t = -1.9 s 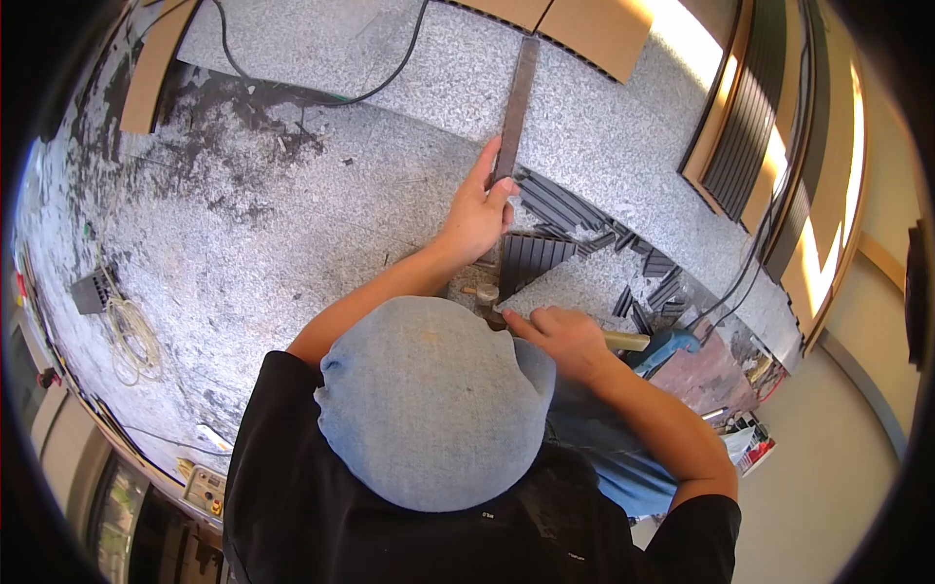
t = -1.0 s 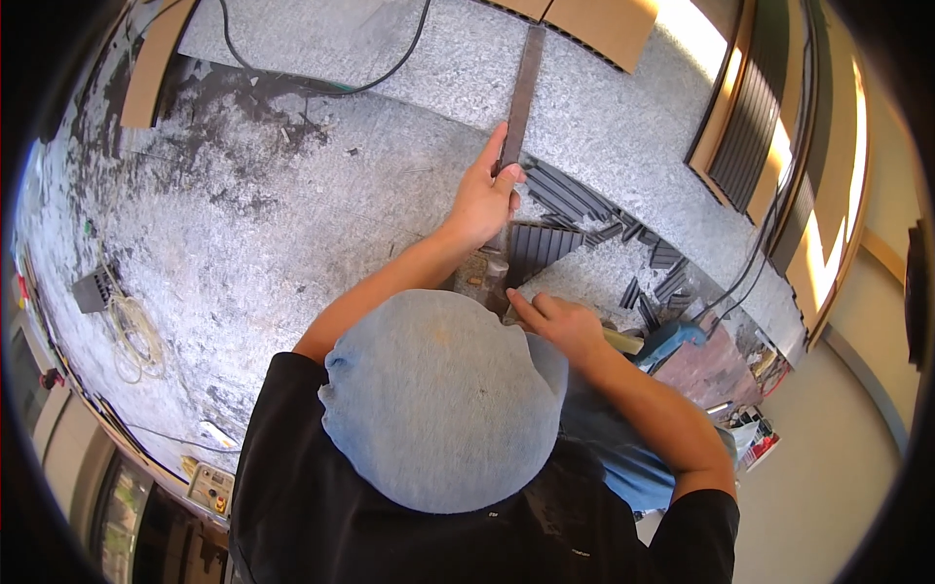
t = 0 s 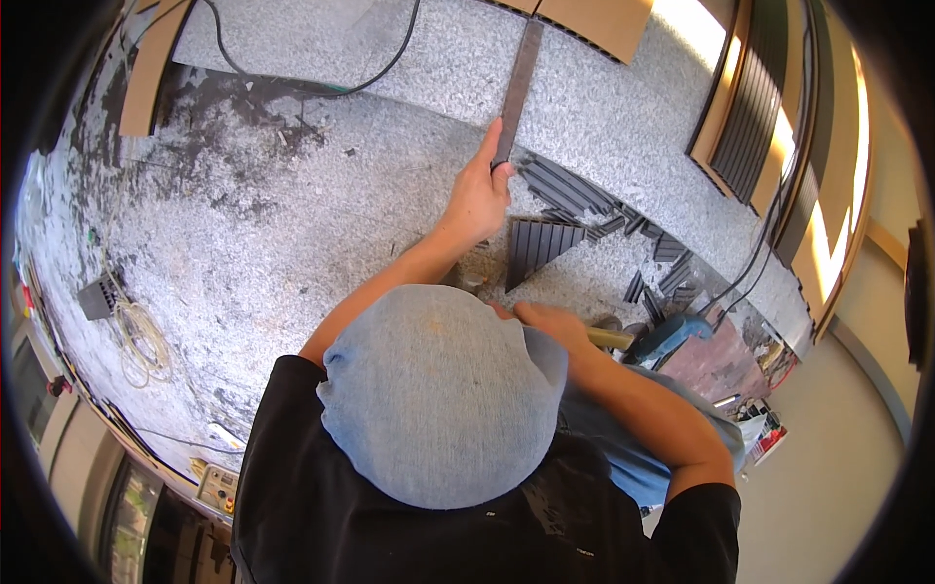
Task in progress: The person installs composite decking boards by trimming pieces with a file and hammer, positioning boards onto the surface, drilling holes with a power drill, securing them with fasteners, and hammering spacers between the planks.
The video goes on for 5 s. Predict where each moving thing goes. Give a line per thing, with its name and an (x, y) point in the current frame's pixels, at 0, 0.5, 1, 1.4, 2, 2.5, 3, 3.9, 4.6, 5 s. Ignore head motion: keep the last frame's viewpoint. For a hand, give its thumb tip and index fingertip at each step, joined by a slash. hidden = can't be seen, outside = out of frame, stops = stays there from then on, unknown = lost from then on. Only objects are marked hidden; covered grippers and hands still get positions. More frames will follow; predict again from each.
claw hammer with yellowish handle: (567, 328) (565, 322) (560, 312) (559, 321) (556, 322) (556, 320) (554, 308) (557, 304) (555, 300) (549, 302)
left hand: (509, 167)/(496, 124) (511, 167)/(498, 124) (508, 163)/(495, 118) (506, 169)/(497, 151) (494, 154)/(486, 122) (499, 151)/(489, 116) (505, 152)/(494, 122) (505, 152)/(490, 118) (502, 148)/(491, 116) (499, 147)/(493, 115)
right hand: (519, 339)/(494, 306) (514, 335)/(487, 313) (518, 320)/(489, 295) (518, 330)/(499, 301) (513, 332)/(500, 299) (509, 333)/(499, 298) (518, 311)/(493, 282) (529, 306)/(499, 278) (526, 306)/(495, 278) (514, 306)/(483, 280)

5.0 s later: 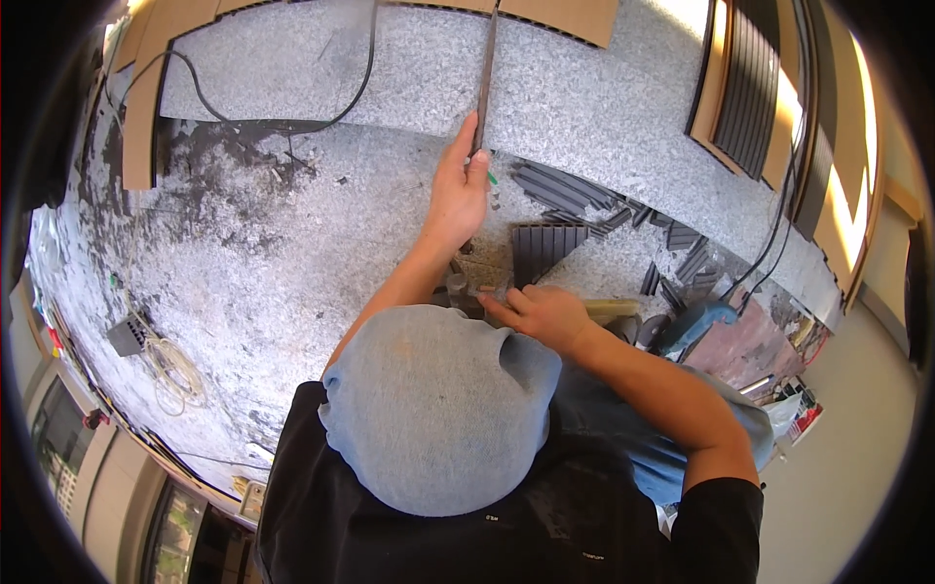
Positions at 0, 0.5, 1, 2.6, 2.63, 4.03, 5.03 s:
flat metal bar (file): (479, 128) (477, 130) (478, 129) (477, 123) (475, 123) (405, 261) (373, 280)
claw hammer with yellowish handle: (555, 305) (546, 301) (551, 305) (549, 297) (549, 295) (574, 316) (571, 325)
left hand: (483, 154)/(474, 121) (478, 150)/(471, 118) (480, 150)/(471, 115) (481, 143)/(467, 123) (480, 143)/(466, 124) (383, 289)/(376, 271) (353, 312)/(345, 298)
right hand: (521, 312)/(485, 290) (503, 312)/(470, 292) (507, 306)/(477, 284) (513, 299)/(479, 276) (512, 299)/(478, 277) (550, 325)/(521, 307) (544, 313)/(535, 304)

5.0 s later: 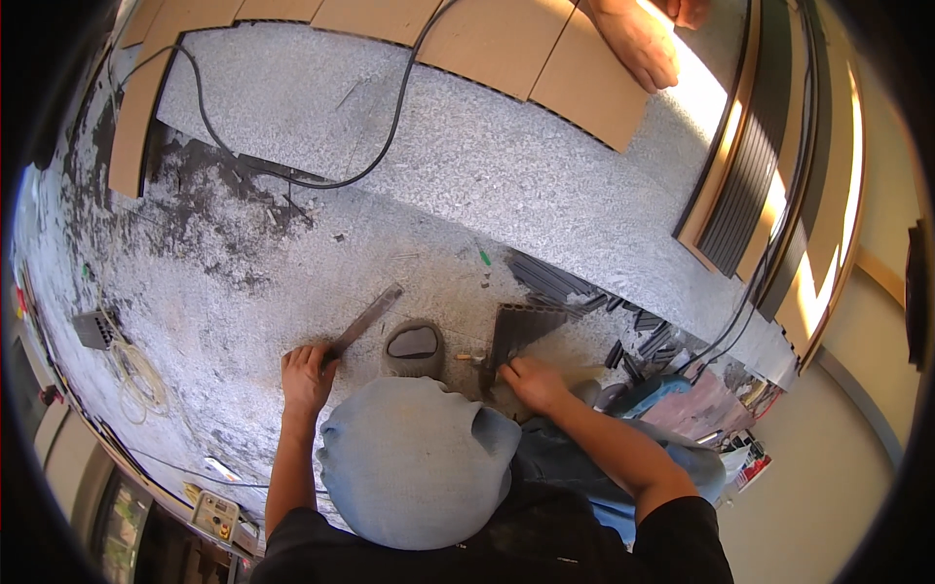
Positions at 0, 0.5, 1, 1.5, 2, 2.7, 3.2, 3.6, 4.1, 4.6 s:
flat metal bar (file): (355, 330) (368, 301) stops
left hand: (333, 359)/(327, 345) (385, 215)/(393, 201) (484, 31)/outside (482, 28)/outside (543, 35)/(532, 0) (559, 3)/outside (566, 9)/outside (559, 8)/outside stops
right hand: (514, 378)/(507, 369) (511, 381)/(507, 370) (657, 142)/(646, 114) (606, 78)/(587, 52) (605, 65)/(591, 41) (616, 60)/(616, 46) outside outside outside outside

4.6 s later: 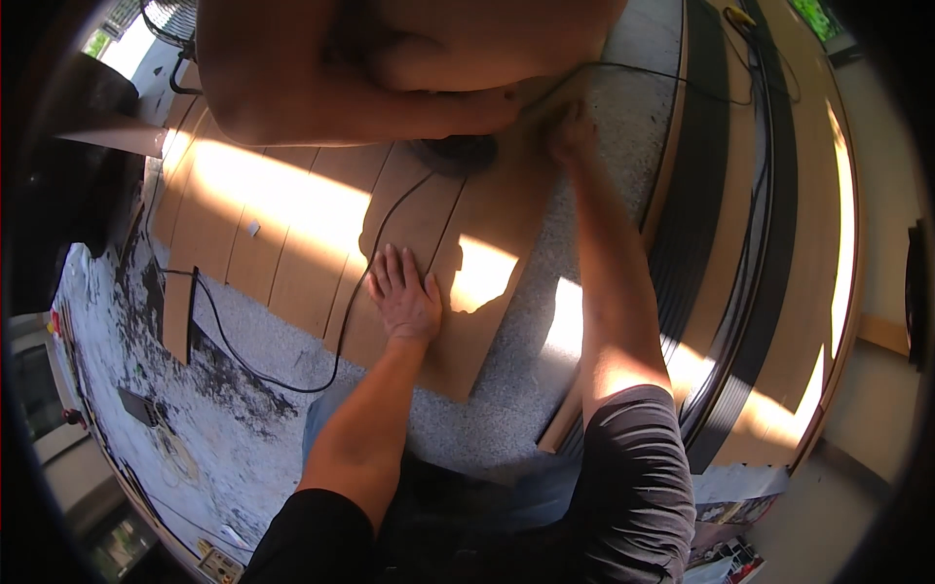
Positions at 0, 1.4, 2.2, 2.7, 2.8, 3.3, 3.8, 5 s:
left hand: (428, 277)/(403, 249) (441, 274)/(414, 247) (438, 275)/(411, 248) (441, 271)/(415, 244) (438, 272)/(413, 245) (426, 277)/(403, 250) (433, 277)/(410, 249) (468, 114)/(455, 77)
right hand: (555, 119)/(577, 99) (540, 152)/(549, 129) (536, 152)/(555, 132) (542, 149)/(561, 130) (540, 151)/(559, 132) (523, 158)/(531, 140) (527, 158)/(532, 140) (562, 73)/(565, 76)

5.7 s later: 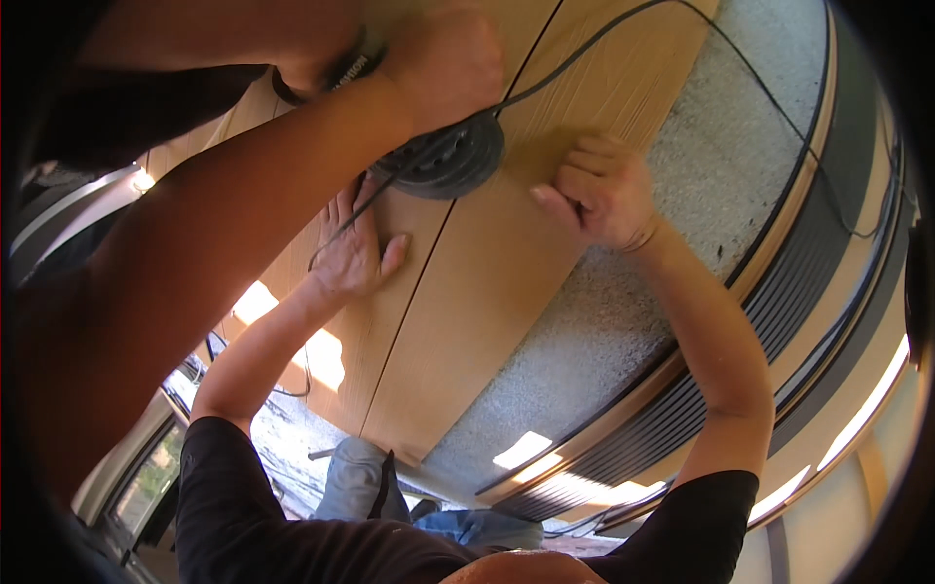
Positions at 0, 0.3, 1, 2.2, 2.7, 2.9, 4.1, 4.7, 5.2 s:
left hand: (404, 237)/(371, 172) (403, 229)/(372, 160) (407, 238)/(374, 169) (406, 227)/(376, 160) (406, 226)/(378, 159) (417, 224)/(390, 155) unknown
right hand: (542, 186)/(584, 191) (548, 184)/(594, 196) (575, 184)/(607, 198) (565, 155)/(595, 175) (540, 151)/(577, 168) (555, 155)/(579, 137) (446, 489)/(456, 477) unknown

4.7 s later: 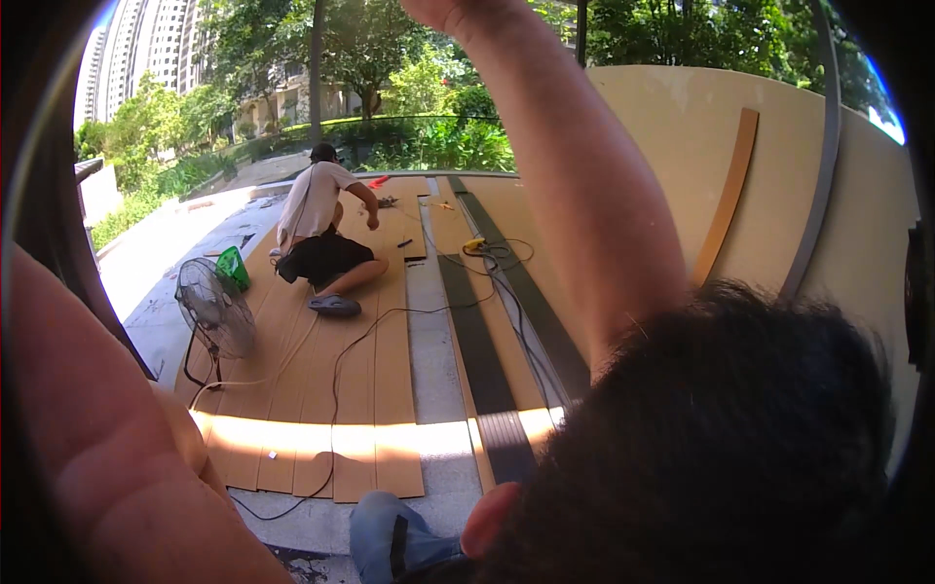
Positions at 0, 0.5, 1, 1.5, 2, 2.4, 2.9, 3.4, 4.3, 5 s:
left hand: (231, 256)/(200, 180) (290, 280)/(290, 215) (266, 370)/(250, 325) outside outside outside (335, 556)/(354, 559) (389, 566)/(399, 555) (491, 544)/(488, 543) (626, 280)/(617, 290)
right hand: outside (492, 323)/(492, 314) (535, 519)/(535, 510) (549, 512)/(546, 507) (547, 517)/(546, 510) (537, 532)/(539, 522) (543, 538)/(545, 528) (547, 582)/(539, 574) outside (746, 362)/(743, 369)

